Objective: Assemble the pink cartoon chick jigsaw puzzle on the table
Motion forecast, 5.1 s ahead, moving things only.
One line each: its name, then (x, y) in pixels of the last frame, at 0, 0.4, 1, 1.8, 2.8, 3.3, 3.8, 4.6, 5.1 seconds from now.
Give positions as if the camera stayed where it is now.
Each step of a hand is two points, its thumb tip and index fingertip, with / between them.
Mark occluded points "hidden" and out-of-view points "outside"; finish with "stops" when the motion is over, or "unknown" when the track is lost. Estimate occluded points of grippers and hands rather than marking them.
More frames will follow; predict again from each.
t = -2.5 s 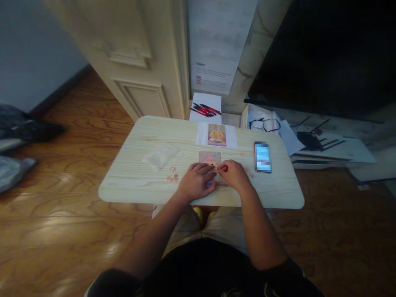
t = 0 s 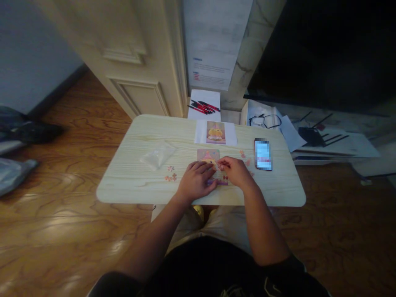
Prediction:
small peach jigsaw piece: (218, 163) (221, 164) (219, 168) hidden (217, 168) (217, 168) (223, 167) (222, 169) (234, 167)
left hand: (216, 181)/(217, 173) (216, 181)/(217, 173) (215, 181)/(218, 171) (215, 180)/(212, 161) (215, 180)/(216, 173) (216, 180)/(217, 173) (215, 181)/(218, 170) (187, 169)/(186, 169) (208, 178)/(209, 172)
right hand: (222, 166)/(217, 163) (224, 165)/(222, 164) (221, 167)/(220, 168) (225, 173)/(221, 165) (218, 170)/(217, 168) (220, 170)/(218, 168) (224, 167)/(224, 167) (224, 169)/(224, 170) (236, 169)/(233, 167)

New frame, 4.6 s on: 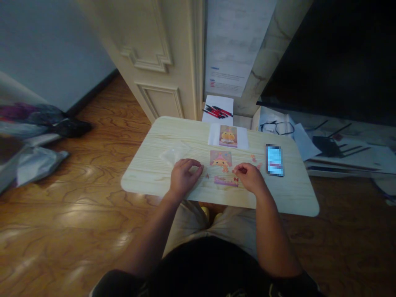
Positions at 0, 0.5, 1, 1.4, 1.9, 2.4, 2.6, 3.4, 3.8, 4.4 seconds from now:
small peach jigsaw piece: (233, 171) (246, 170) hidden hidden hidden hidden hidden hidden hidden hidden
small orange jigsaw piece: (207, 176) (208, 175) (209, 175) (217, 168) (227, 171) stops
left hand: (202, 167)/(200, 167) (220, 178)/(221, 173) (205, 183)/(205, 174) (205, 183)/(206, 177) (220, 193)/(224, 187) (219, 192)/(224, 186) (219, 191)/(223, 185) (219, 191)/(223, 186) (219, 191)/(223, 186) (220, 195)/(226, 187)
right hand: (235, 171)/(235, 172) (247, 172)/(244, 169) (211, 176)/(210, 172) (219, 173)/(217, 171) (230, 176)/(227, 173) (229, 175)/(225, 173) (230, 173)/(224, 171) (230, 177)/(227, 175) stops

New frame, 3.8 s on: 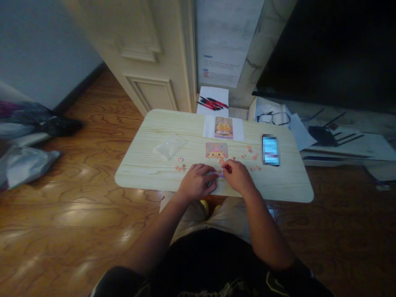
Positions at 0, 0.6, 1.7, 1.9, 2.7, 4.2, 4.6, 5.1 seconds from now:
small pink jigsaw piece: hidden hidden (244, 168) (240, 168) (223, 167) (230, 164) stops
left hand: (215, 182)/(219, 178) (216, 186)/(222, 178) (226, 181)/(228, 173) (223, 182)/(226, 174) (217, 185)/(221, 177) stops
right hand: (225, 169)/(222, 168) (226, 169)/(223, 168) (246, 174)/(243, 170) (243, 171)/(240, 168) (227, 169)/(223, 169) (233, 163)/(231, 162) (231, 166)/(230, 164) (232, 172)/(229, 169)

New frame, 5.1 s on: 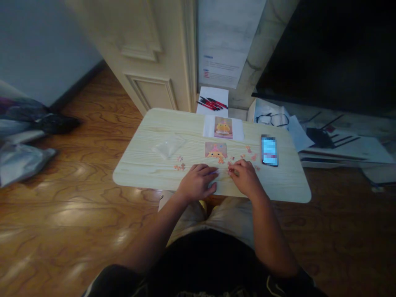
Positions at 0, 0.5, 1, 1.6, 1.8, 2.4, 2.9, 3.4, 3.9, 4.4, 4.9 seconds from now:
small pink jigsaw piece: (229, 165) (221, 171) (222, 171) (230, 167) (229, 167) (225, 172) (221, 171) hidden hidden hidden hidden
left hand: (216, 185)/(220, 177) (215, 184)/(220, 177) (216, 184)/(220, 177) (215, 185)/(222, 175) (216, 185)/(222, 175) (216, 185)/(221, 175) (216, 185)/(222, 175) (215, 185)/(223, 173) (217, 188)/(225, 175) (217, 188)/(223, 175) (221, 185)/(223, 165)
right hand: (231, 172)/(229, 169) (224, 172)/(221, 172) (225, 171)/(223, 175) (233, 170)/(230, 169) (230, 171)/(227, 168) (228, 174)/(225, 173) (225, 173)/(221, 172) (257, 166)/(254, 163) (254, 167)/(252, 166) (236, 170)/(234, 169) (233, 179)/(231, 165)

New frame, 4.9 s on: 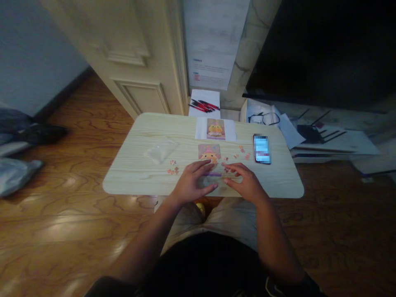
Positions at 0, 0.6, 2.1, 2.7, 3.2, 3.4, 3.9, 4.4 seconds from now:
small pink and orange jigsaw piece: hidden hidden hidden (202, 168) (213, 167) (219, 163) (214, 164) (217, 167)
left hand: (215, 186)/(215, 166) (207, 185)/(204, 166) (174, 167)/(173, 162) (201, 169)/(203, 168) (211, 170)/(211, 165) (210, 177)/(212, 172) (211, 184)/(214, 178) (211, 187)/(216, 180)
right hand: (226, 180)/(224, 166) (231, 178)/(229, 169) (216, 176)/(212, 172) (225, 176)/(221, 171) (216, 171)/(214, 170) (222, 165)/(218, 165) (218, 165)/(213, 163) (218, 168)/(217, 169)

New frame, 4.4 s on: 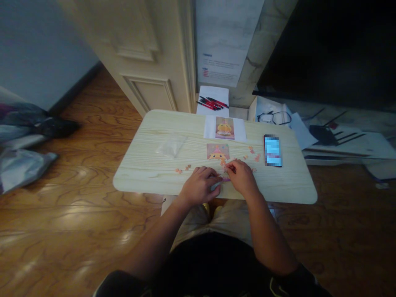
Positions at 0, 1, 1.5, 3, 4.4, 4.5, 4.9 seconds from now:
small pale pink jigsaw piece: hidden hidden hidden hidden (235, 171) (233, 172) (228, 169)
left hand: (219, 187)/(224, 181) (219, 187)/(222, 177) (219, 186)/(222, 176) (223, 185)/(222, 169) (217, 180)/(218, 173) (217, 180)/(219, 172) (220, 182)/(221, 165)
right hand: (227, 168)/(226, 169) (227, 165)/(223, 164) (226, 166)/(223, 164) (229, 164)/(230, 167) (239, 174)/(235, 172) (236, 174)/(233, 173) (231, 171)/(228, 170)

